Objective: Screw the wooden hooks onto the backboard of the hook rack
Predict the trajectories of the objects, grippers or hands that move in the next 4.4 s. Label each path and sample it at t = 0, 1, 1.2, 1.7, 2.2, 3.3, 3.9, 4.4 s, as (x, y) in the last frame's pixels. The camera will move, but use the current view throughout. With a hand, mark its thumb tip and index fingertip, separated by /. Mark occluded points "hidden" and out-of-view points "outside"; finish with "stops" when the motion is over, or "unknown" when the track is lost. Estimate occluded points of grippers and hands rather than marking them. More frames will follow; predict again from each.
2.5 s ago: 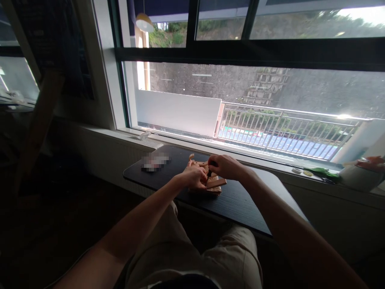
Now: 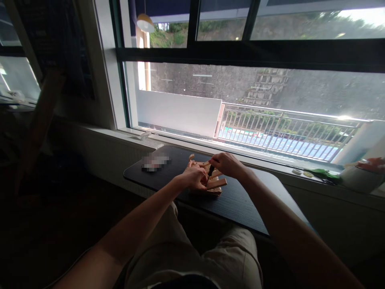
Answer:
wooden hook rack: (207, 177) (206, 178) (205, 177) (207, 175) (211, 168) (214, 169) stops
black-handled screwdriver: (211, 170) (209, 175) (209, 175) (215, 178) (229, 196) (227, 193) (227, 191) (229, 195)
left hand: (210, 189)/(204, 187) (199, 175)/(200, 167) (194, 183)/(189, 173) (197, 186)/(197, 176) (204, 196)/(211, 188) (214, 188)/(214, 170) (214, 187)/(212, 175) (213, 187)/(215, 175)
right hand: (210, 161)/(212, 166) (207, 166)/(207, 168) (208, 169)/(209, 169) (215, 171)/(216, 173) (230, 198)/(225, 193) (232, 200)/(228, 192) (234, 198)/(227, 192) (229, 197)/(227, 193)

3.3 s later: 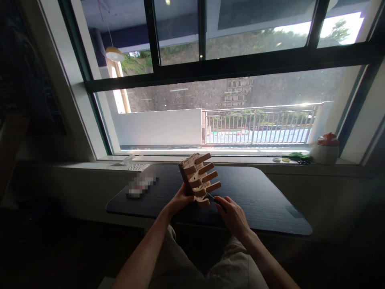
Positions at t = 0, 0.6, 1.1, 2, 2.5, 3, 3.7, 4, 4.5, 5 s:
left hand: (198, 197)/(197, 179) (199, 196)/(197, 185) (198, 197)/(199, 183) (197, 197)/(198, 186) stops
right hand: (220, 204)/(215, 197) (220, 201)/(214, 197) (216, 202)/(214, 198) (215, 204)/(210, 201) (215, 205)/(208, 201) (214, 201)/(213, 198) (219, 205)/(216, 201) (220, 202)/(218, 204) (218, 202)/(217, 202) (216, 200)/(214, 199)

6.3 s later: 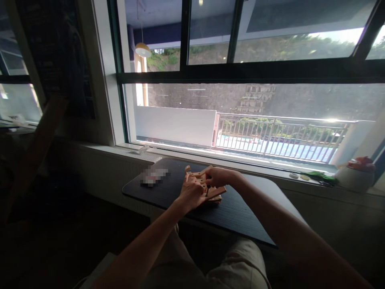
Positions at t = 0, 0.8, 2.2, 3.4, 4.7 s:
wooden hook rack: (205, 188) (202, 189) (211, 199) (211, 193) (210, 192)
black-handled screwdriver: (209, 185) (222, 203) (270, 211) (250, 198) (237, 176)
left hand: (209, 195)/(204, 196) (191, 206)/(184, 185) (192, 179)/(198, 179) (199, 186)/(201, 179) (217, 227)/(221, 216)
right hand: (205, 186)/(206, 183) (223, 207)/(221, 208) (262, 202)/(257, 203) (248, 192)/(246, 198) (235, 180)/(231, 178)

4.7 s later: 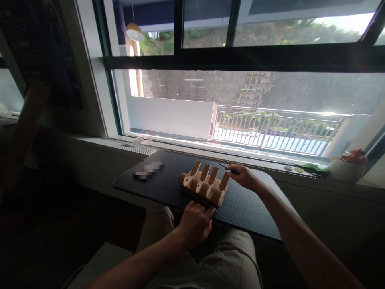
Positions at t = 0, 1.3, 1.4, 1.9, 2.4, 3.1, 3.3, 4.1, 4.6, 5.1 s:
wooden hook rack: (203, 185) (210, 181) (212, 183) (211, 183) (213, 182) (212, 182) (211, 181) (210, 183) (213, 184) (214, 184)
black-handled screwdriver: (231, 169) (224, 187) (229, 186) (228, 184) (221, 190) (222, 189) (222, 189) (226, 179) (209, 180) (204, 181)
left hand: (210, 220)/(214, 209) (188, 179)/(189, 172) (195, 184)/(197, 176) (204, 192)/(197, 175) (210, 196)/(200, 178) (198, 184)/(202, 170) (197, 184)/(201, 169) (201, 186)/(199, 170) stops
right hand: (229, 174)/(225, 171) (219, 191)/(219, 191) (223, 189)/(225, 190) (217, 183)/(223, 187) (209, 190)/(221, 189) unknown

